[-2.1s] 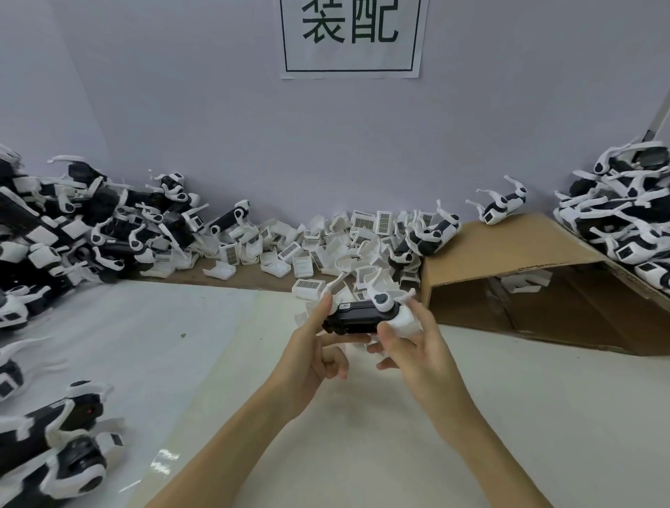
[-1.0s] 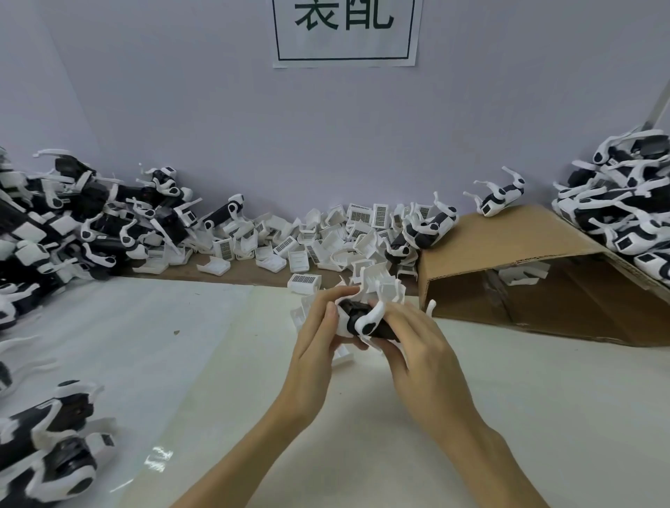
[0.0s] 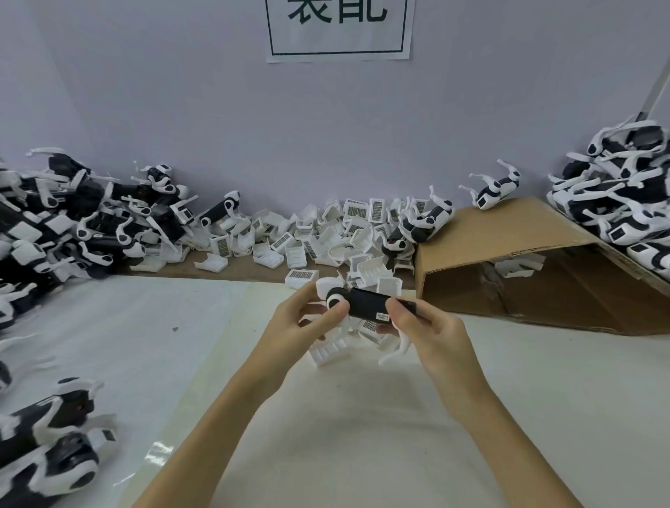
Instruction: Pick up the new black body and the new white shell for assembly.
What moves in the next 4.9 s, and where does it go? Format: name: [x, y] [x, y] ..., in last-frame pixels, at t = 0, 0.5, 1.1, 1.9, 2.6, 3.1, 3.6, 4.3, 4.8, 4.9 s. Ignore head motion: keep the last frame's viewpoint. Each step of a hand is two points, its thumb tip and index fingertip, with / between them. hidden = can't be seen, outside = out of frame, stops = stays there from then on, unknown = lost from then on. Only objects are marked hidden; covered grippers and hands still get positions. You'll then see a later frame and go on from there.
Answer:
black robot dog body with white legs: [366, 305] [293, 274] [369, 312] [369, 329] [369, 327] [369, 322] [367, 321] [366, 318] [363, 326] [367, 313]
white shell with grille: [330, 349] [326, 357] [421, 294] [378, 317] [381, 320] [378, 312] [378, 313] [379, 314] [369, 321] [368, 319]
left hand: [340, 299]/[343, 289] [274, 269]/[271, 277] [347, 298]/[347, 307] [359, 310]/[352, 301] [366, 311]/[353, 297] [368, 314]/[351, 293] [368, 314]/[352, 297] [364, 310]/[351, 292] [340, 300]/[349, 274] [351, 307]/[349, 276]
right hand: [395, 307]/[384, 301] [336, 370]/[336, 366] [424, 288]/[431, 289] [355, 347]/[374, 302] [355, 342]/[377, 306] [363, 335]/[379, 292] [362, 335]/[378, 296] [362, 336]/[377, 297] [381, 320]/[362, 338] [373, 325]/[370, 311]

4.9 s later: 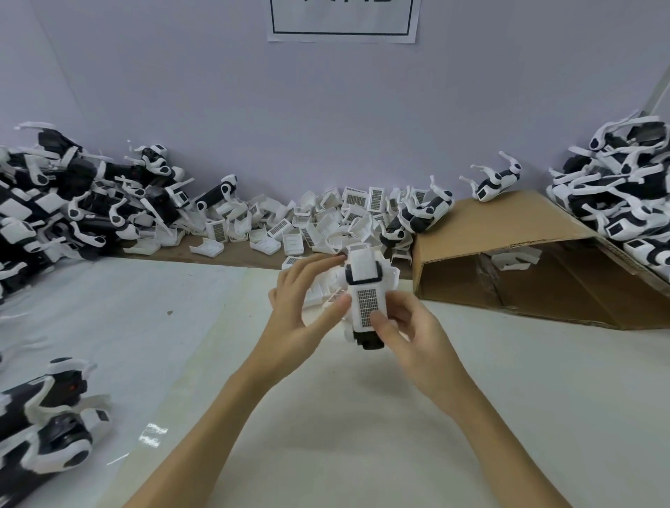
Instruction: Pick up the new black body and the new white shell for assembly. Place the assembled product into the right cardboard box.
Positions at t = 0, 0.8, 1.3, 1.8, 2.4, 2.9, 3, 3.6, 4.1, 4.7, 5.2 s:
black robot dog body with white legs: [365, 301] [351, 306] [347, 313] [361, 310] [365, 305] hidden hidden hidden hidden hidden hidden
black robot dog body with white legs: [36, 398] [36, 398] [36, 398] [36, 398] [36, 398] [36, 398] [36, 398] [36, 398] outside [237, 278] [381, 297]
black robot dog body with white legs: [44, 446] [44, 446] [44, 446] [44, 446] [44, 446] [44, 446] [44, 446] [44, 446] outside [170, 315] [197, 310]
left hand: [350, 294]/[348, 263] [350, 297]/[341, 281] [352, 295]/[335, 297] [368, 306]/[334, 306] [313, 272]/[337, 292] [310, 273]/[330, 297] [314, 277]/[331, 299] [305, 299]/[295, 309] [125, 356]/[81, 350] [299, 281]/[283, 292] [413, 323]/[390, 282]
right hand: [371, 312]/[368, 299] [352, 333]/[364, 293] [354, 336]/[360, 302] [366, 329]/[367, 293] [368, 324]/[371, 292] [561, 154]/[536, 166] [508, 208]/[484, 210] [392, 300]/[371, 300] [386, 300]/[367, 306] [389, 301]/[369, 304] [384, 301]/[369, 290]

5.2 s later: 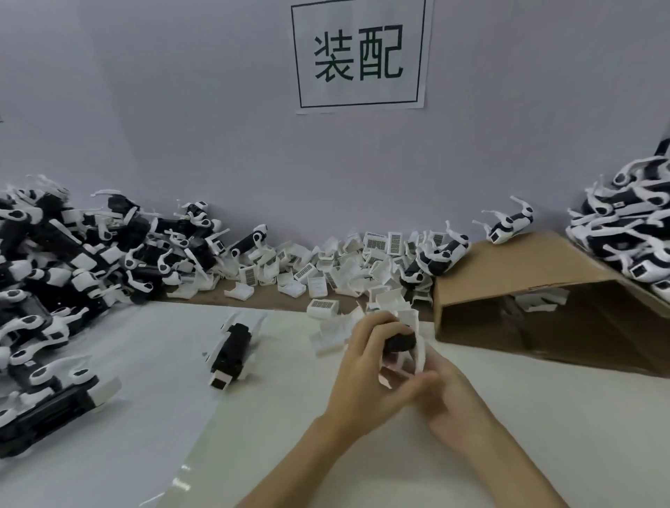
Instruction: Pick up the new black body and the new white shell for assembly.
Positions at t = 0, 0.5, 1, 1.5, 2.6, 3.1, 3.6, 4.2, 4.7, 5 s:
black robot dog body with white legs: [399, 341] [406, 325] [404, 333] [410, 338] [412, 343] [396, 335] [387, 351] [379, 334] [390, 342] [407, 358]
left hand: [431, 367]/[407, 326] [404, 345]/[391, 330] [389, 335]/[389, 335] [392, 334]/[401, 335] [415, 368]/[379, 293] [389, 335]/[368, 288] [367, 316]/[357, 319] [354, 299]/[368, 318] [409, 349]/[388, 317] [396, 334]/[414, 326]
right hand: [403, 345]/[389, 333] [427, 334]/[432, 311] [434, 325]/[423, 322] [439, 327]/[415, 326] [447, 338]/[422, 335] [411, 340]/[420, 317] [365, 379]/[399, 314] [401, 342]/[396, 337] [388, 372]/[397, 321] [407, 375]/[400, 333]

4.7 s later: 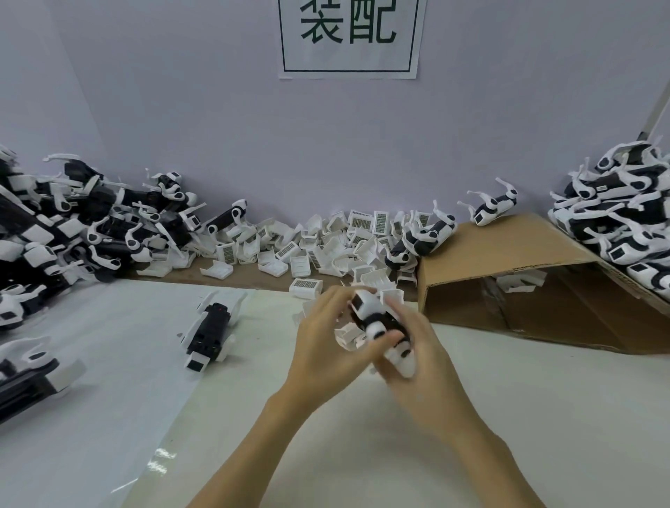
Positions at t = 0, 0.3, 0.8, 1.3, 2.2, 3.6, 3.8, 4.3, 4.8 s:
black robot dog body with white legs: [379, 322] [396, 338] [365, 317] [327, 330] [313, 321] [350, 334] [355, 338] [356, 346] [348, 347]
white shell with grille: hidden hidden hidden hidden [376, 336] [393, 312] [393, 311] [371, 327] [351, 335]
left hand: [398, 329]/[377, 297] [385, 314]/[403, 306] [349, 296]/[351, 284] [281, 274]/[313, 309] [270, 291]/[300, 305] [306, 287]/[337, 313] [312, 288]/[342, 316] [315, 289]/[345, 322] [309, 293]/[345, 322]
right hand: [374, 352]/[385, 301] [393, 355]/[387, 313] [375, 341]/[379, 307] [337, 381]/[360, 312] [380, 359]/[376, 340] [402, 328]/[390, 312] [400, 317]/[384, 315] [372, 335]/[386, 321] [349, 357]/[346, 314]

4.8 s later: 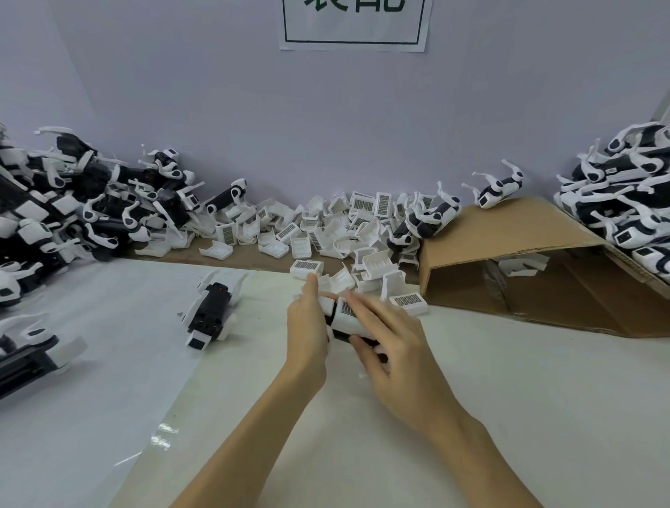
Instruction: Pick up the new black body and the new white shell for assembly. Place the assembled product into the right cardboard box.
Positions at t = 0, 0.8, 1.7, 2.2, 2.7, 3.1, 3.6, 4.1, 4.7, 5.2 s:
black robot dog body with white legs: [351, 327] [382, 316] [384, 326] [380, 310] [376, 310] [375, 310] [366, 318] [379, 316] [386, 299] [534, 145]
white shell with grille: [354, 315] [394, 309] [387, 318] [380, 313] [377, 316] [386, 315] [378, 316] [384, 309] [393, 300] hidden
left hand: [312, 272]/[348, 302] [390, 299]/[386, 295] [365, 297]/[369, 287] [374, 323]/[368, 282] [376, 308]/[367, 282] [378, 293]/[366, 297] [386, 302]/[361, 300] [403, 316]/[387, 302] [374, 288]/[372, 286] [310, 258]/[314, 263]
right hand: [352, 337]/[349, 294] [377, 336]/[387, 288] [401, 307]/[369, 316] [379, 327]/[392, 294] [384, 322]/[384, 305] [365, 337]/[383, 294] [367, 342]/[375, 300] [379, 338]/[381, 292] [379, 320]/[391, 280] [549, 173]/[523, 175]

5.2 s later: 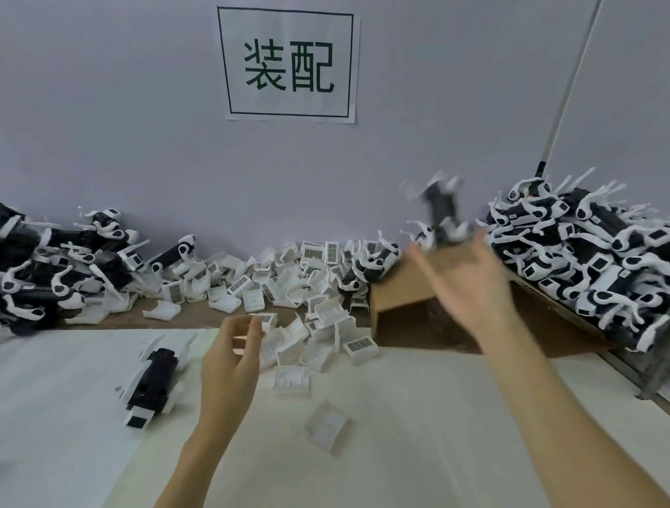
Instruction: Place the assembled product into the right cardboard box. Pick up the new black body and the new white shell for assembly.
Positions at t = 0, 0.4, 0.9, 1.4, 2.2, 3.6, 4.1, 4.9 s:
black robot dog body with white legs: [442, 207] [581, 155] hidden hidden hidden hidden hidden hidden
black robot dog body with white legs: [153, 384] [159, 375] [303, 352] [340, 354] [328, 348] [328, 342] [325, 347] [325, 354]
left hand: [259, 316]/[264, 320] [188, 375]/[177, 360] [278, 342]/[293, 333] [326, 351]/[319, 335] [303, 326]/[318, 352] [322, 367]/[311, 321] [309, 375]/[307, 328] [311, 333]/[307, 334]
right hand: [458, 228]/[440, 229] [394, 312]/[373, 312] [337, 358]/[341, 327] [350, 350]/[346, 337] [353, 341]/[340, 343] [365, 332]/[344, 359] [341, 371]/[357, 313] [351, 353]/[332, 358]

